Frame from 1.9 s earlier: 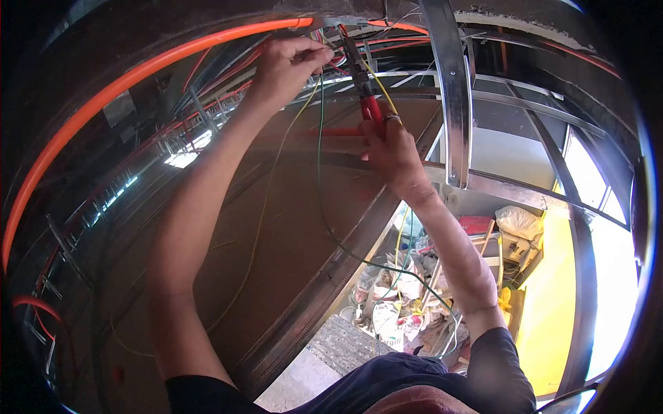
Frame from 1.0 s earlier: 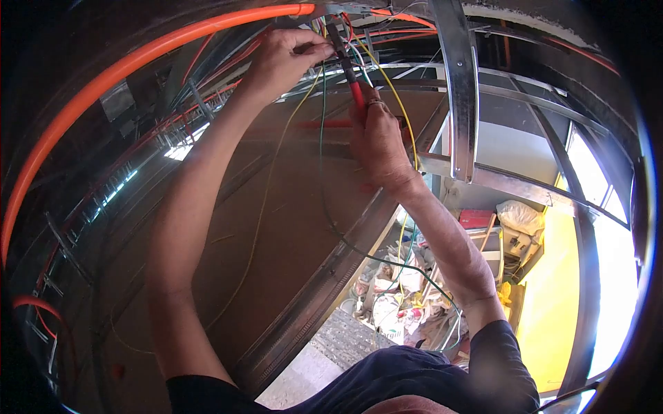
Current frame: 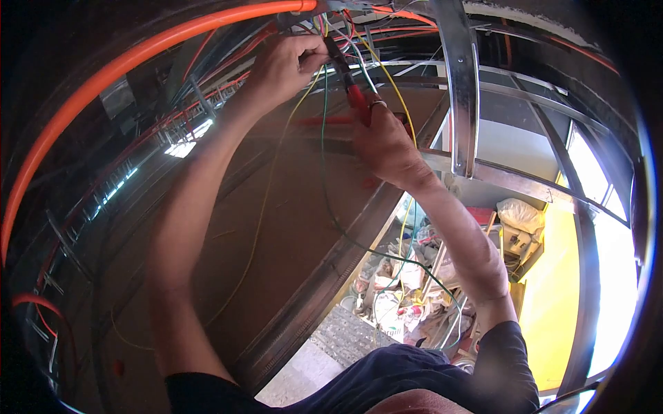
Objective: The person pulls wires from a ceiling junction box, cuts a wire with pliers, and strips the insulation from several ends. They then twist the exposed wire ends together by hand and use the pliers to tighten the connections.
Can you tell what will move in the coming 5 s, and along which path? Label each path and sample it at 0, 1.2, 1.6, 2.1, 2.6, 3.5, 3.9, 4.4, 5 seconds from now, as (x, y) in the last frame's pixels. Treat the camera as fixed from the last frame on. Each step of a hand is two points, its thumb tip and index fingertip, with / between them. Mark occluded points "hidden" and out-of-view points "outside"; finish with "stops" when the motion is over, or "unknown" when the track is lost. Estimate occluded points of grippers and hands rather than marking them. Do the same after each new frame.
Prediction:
red-handled pliers: (350, 86) (340, 88) (342, 84) (345, 106) (325, 74) (332, 100) (342, 85) (351, 85) (352, 82)
short dark wire: (321, 46) (315, 39) (318, 37) (315, 42) (314, 41) (311, 40) (313, 34) (321, 34) (323, 49)
left hand: (326, 58)/(319, 56) (321, 58)/(322, 54) (324, 55)/(326, 49) (306, 71)/(318, 68) (293, 45)/(296, 50) (301, 70)/(306, 64) (319, 59)/(317, 56) (345, 74)/(331, 58) (329, 62)/(330, 59)
right hand: (357, 113)/(365, 104) (346, 122)/(348, 94) (346, 114)/(351, 92) (334, 89)/(333, 105) (342, 95)/(337, 67) (334, 139)/(336, 132) (346, 114)/(351, 100) (350, 110)/(352, 105) (342, 100)/(342, 101)

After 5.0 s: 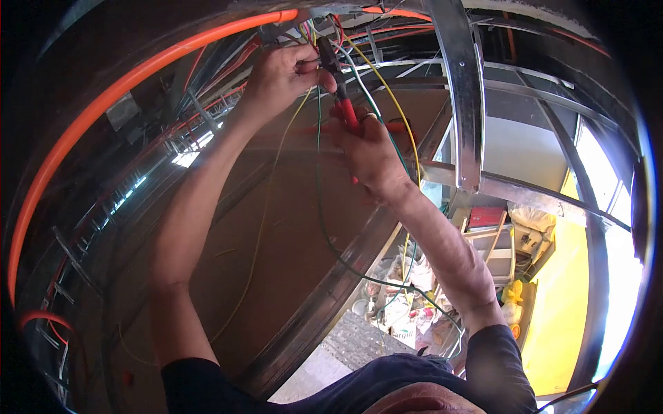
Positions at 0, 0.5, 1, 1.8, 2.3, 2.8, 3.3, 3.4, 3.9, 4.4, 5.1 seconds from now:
red-handled pliers: (343, 96) (341, 94) (348, 103) (363, 136) (360, 140) (344, 209) (524, 307) (515, 301) (498, 300) (489, 313) (365, 212)
short dark wire: (311, 60) (315, 58) (300, 49) (287, 85) (291, 87) (286, 69) (281, 51) stops
pinkish-red wire: (324, 57) (324, 57) (324, 57) (324, 57) (324, 57) (324, 57) (324, 57) (324, 57) (323, 56) (323, 55) (309, 45)
left hand: (318, 74)/(319, 71) (323, 76)/(312, 73) (302, 76)/(303, 70) (276, 90)/(285, 85) (277, 91)/(287, 88) (275, 88)/(284, 93) (284, 95)/(298, 85) (285, 97)/(303, 82) (335, 59)/(346, 41) (321, 42)/(330, 34) (327, 58)/(323, 66)
right hand: (332, 118)/(334, 117) (324, 118)/(329, 117) (347, 131)/(348, 131) (370, 159)/(379, 155) (365, 166)/(370, 160) (363, 218)/(338, 234) (510, 328)/(502, 321) (509, 320)/(500, 315) (495, 310)/(486, 308) (489, 330)/(472, 328) (368, 242)/(383, 220)

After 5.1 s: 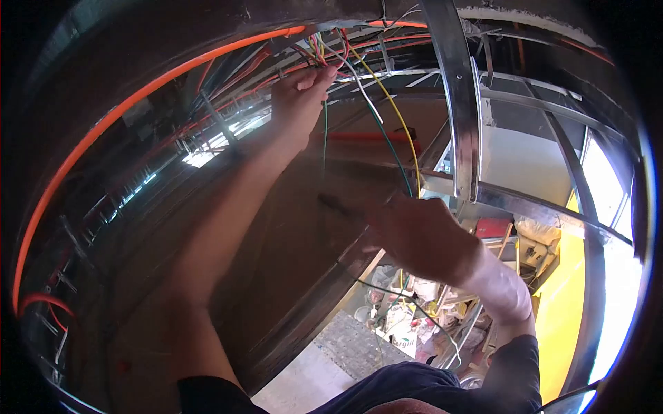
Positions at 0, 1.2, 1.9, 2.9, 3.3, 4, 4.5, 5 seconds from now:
red-handled pliers: (365, 217) (349, 191) (334, 182) (277, 230) (277, 232) (282, 236) stops
pinkish-red wire: (319, 56) (307, 62) (305, 62) (303, 58) (304, 56) (311, 51) (306, 64) (310, 59)
black wire: (371, 40) (371, 40) (371, 40) (371, 40) (371, 40) (371, 40) (361, 39) (348, 57)
left hand: (335, 71)/(332, 77) (308, 82)/(312, 84) (302, 82)/(307, 81) (296, 83)/(302, 81) (295, 82)/(301, 79) (306, 81)/(310, 82) (307, 82)/(303, 75) (313, 80)/(319, 80)
right hand: (366, 246)/(382, 226) (362, 208)/(363, 197) (348, 204)/(342, 189) (290, 243)/(286, 232) (292, 243)/(289, 234) (367, 72)/(379, 56) (379, 36)/(383, 33) (365, 67)/(368, 66)

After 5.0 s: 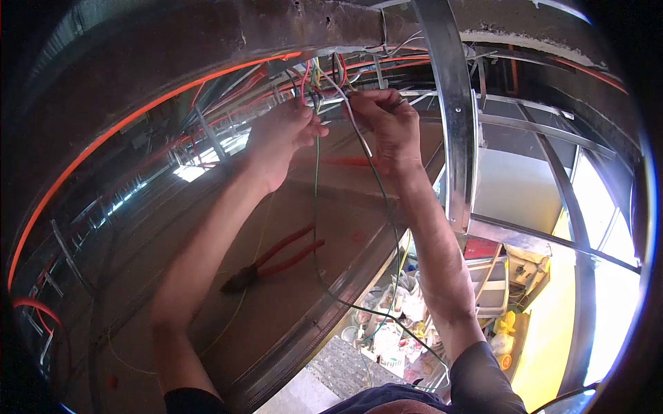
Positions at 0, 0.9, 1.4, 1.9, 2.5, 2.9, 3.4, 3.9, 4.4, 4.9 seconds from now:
right hand: (360, 96)/(362, 94) (334, 126)/(326, 109) unknown

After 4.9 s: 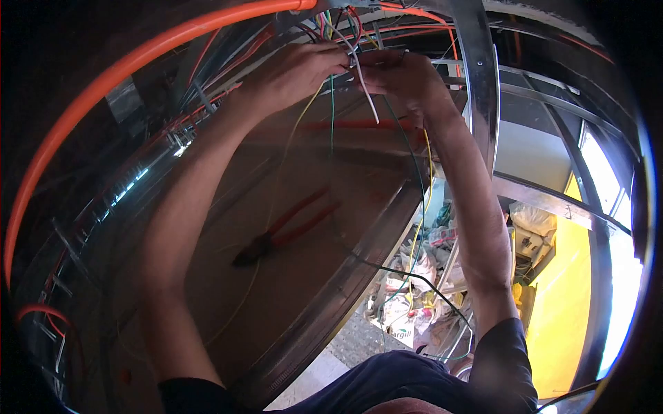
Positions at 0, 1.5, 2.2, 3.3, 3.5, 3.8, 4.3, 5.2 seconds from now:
red-handled pliers: (282, 232) (282, 232) (282, 232) (282, 232) (282, 232) (282, 232) (282, 232) (299, 189)
left hand: (336, 68)/(345, 64) (338, 68)/(345, 62) (332, 66)/(338, 62) (320, 66)/(332, 64) (323, 63)/(333, 63) (321, 66)/(332, 63) (320, 71)/(322, 71) (315, 69)/(318, 72)
right hand: (359, 64)/(357, 58) (353, 70)/(356, 67) (373, 65)/(372, 70) (359, 76)/(355, 68) (361, 77)/(357, 70) (370, 77)/(375, 66) (354, 143)/(350, 141) (307, 214)/(297, 194)

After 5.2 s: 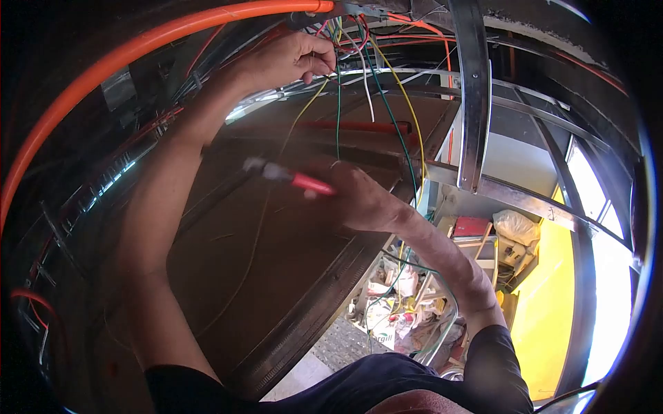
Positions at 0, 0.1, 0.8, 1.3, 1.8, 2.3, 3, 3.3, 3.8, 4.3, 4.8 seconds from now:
red-handled pliers: (298, 180) (319, 146) (389, 150) (379, 142) (387, 137) (378, 150) (378, 141) (389, 134) (376, 124) (379, 124) (387, 125)
right hand: (308, 201)/(299, 183) (311, 183)/(309, 169) (412, 176)/(395, 171) (399, 168)/(384, 162) (424, 158)/(418, 132) (401, 172)/(381, 177) (400, 165)/(386, 163) (407, 161)/(407, 144) (401, 150)/(382, 151) (404, 143)/(387, 145) (397, 149)/(390, 143)

